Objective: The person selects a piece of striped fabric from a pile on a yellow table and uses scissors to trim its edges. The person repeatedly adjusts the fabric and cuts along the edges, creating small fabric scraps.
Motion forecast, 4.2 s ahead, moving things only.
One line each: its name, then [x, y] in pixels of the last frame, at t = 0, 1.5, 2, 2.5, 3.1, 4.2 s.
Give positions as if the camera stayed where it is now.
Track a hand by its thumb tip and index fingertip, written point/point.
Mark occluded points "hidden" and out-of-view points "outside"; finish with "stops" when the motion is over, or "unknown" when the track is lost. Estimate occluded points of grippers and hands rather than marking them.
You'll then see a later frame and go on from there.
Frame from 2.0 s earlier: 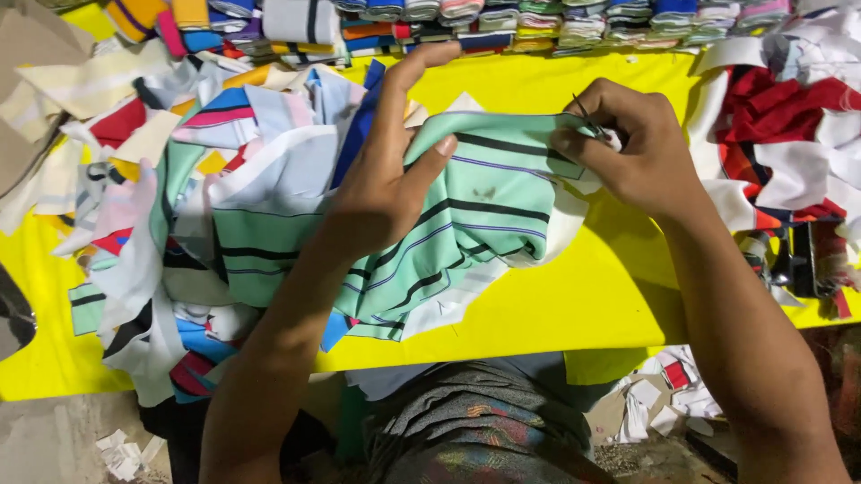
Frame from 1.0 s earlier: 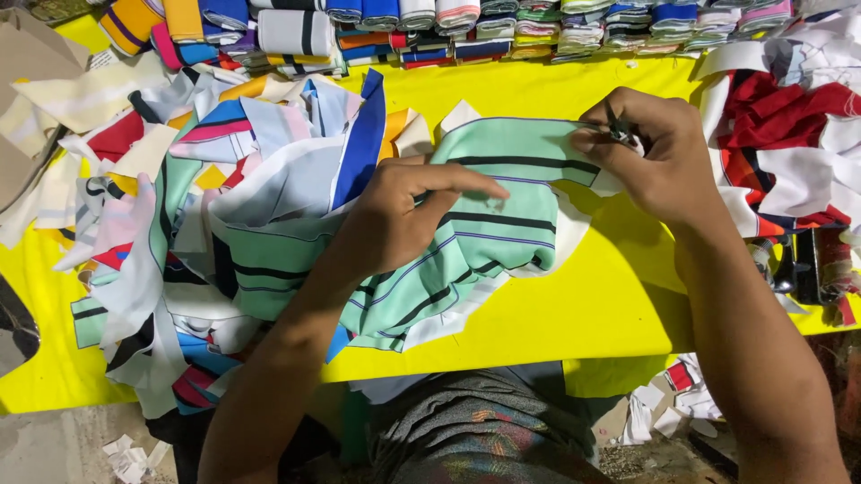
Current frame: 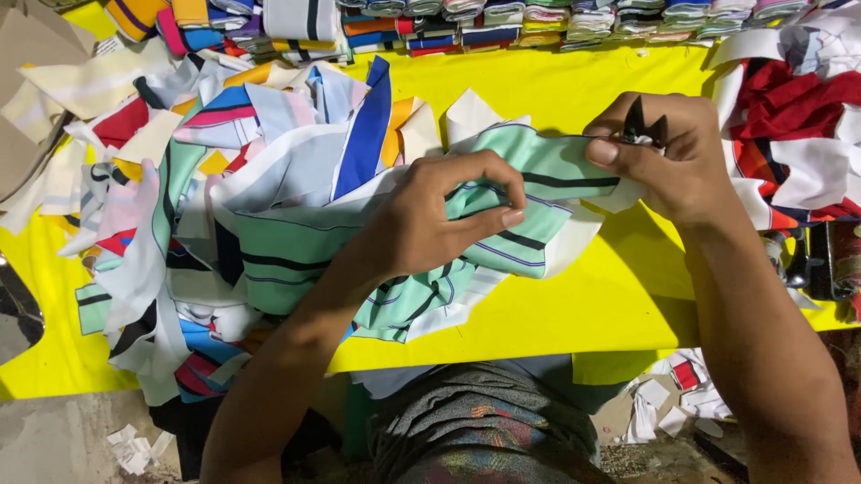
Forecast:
small black thread snips: [644, 136] [544, 183] [548, 166] stops
left hand: [521, 212]/[518, 205] [487, 170]/[498, 155] [497, 177]/[501, 151] [508, 187]/[512, 156] [513, 189]/[517, 158] [513, 187]/[518, 160]
right hand: [592, 147]/[596, 156] [545, 199]/[524, 177] [541, 183]/[531, 164] [539, 187]/[530, 169] [540, 185]/[533, 172] [531, 189]/[529, 171]

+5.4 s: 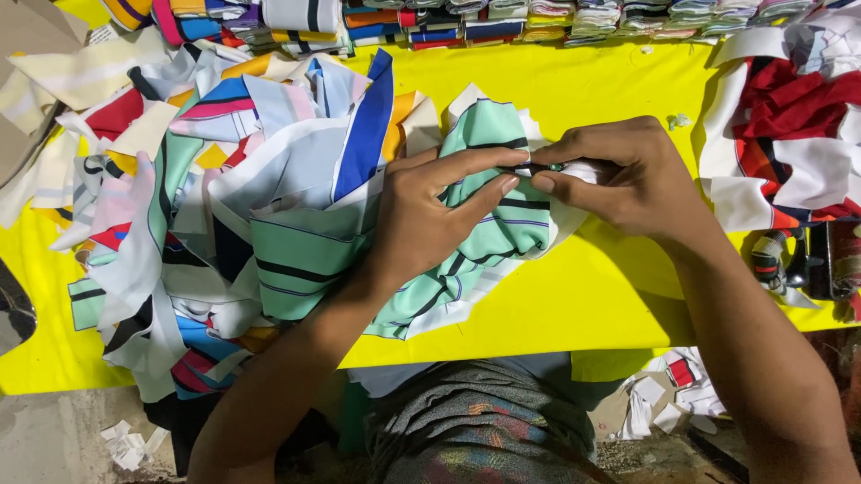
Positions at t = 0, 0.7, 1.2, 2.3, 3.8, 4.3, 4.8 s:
small black thread snips: [548, 168] [545, 167] [545, 171] [548, 171] [659, 133] [593, 117] [583, 147]
left hand: [516, 182]/[523, 151] [518, 179]/[531, 150] [515, 180]/[533, 155] [504, 176]/[524, 154] [525, 192]/[518, 174] [491, 149]/[468, 136] [511, 161]/[515, 148]
right hand: [534, 184]/[531, 165] [544, 177]/[531, 162] [542, 178]/[526, 166] [541, 189]/[537, 169] [640, 182]/[624, 153] [573, 131]/[580, 125] [582, 164]/[562, 147]

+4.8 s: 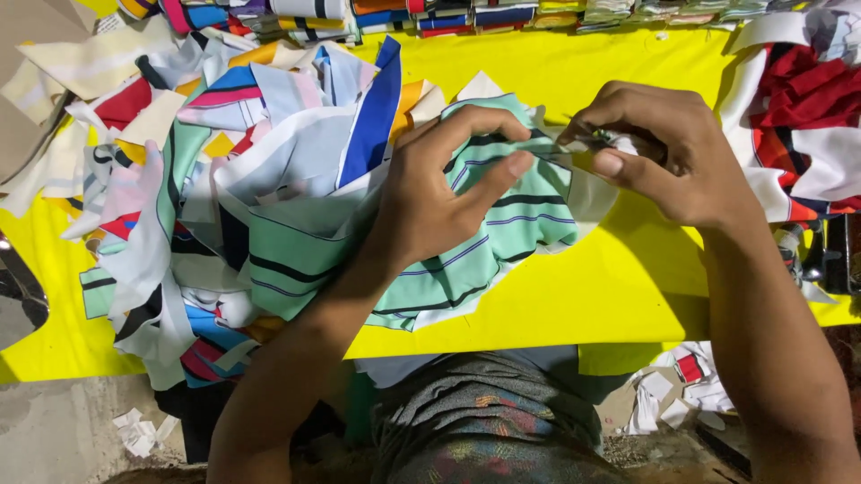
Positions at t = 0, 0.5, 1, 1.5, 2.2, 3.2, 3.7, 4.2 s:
small black thread snips: [595, 137] [583, 166] [579, 159] stops
left hand: [520, 151]/[524, 138] [522, 162]/[531, 121] [530, 172]/[530, 130] stops
right hand: [593, 155]/[573, 137] [586, 183]/[561, 162] [572, 181]/[556, 152] [565, 183]/[552, 162] stops

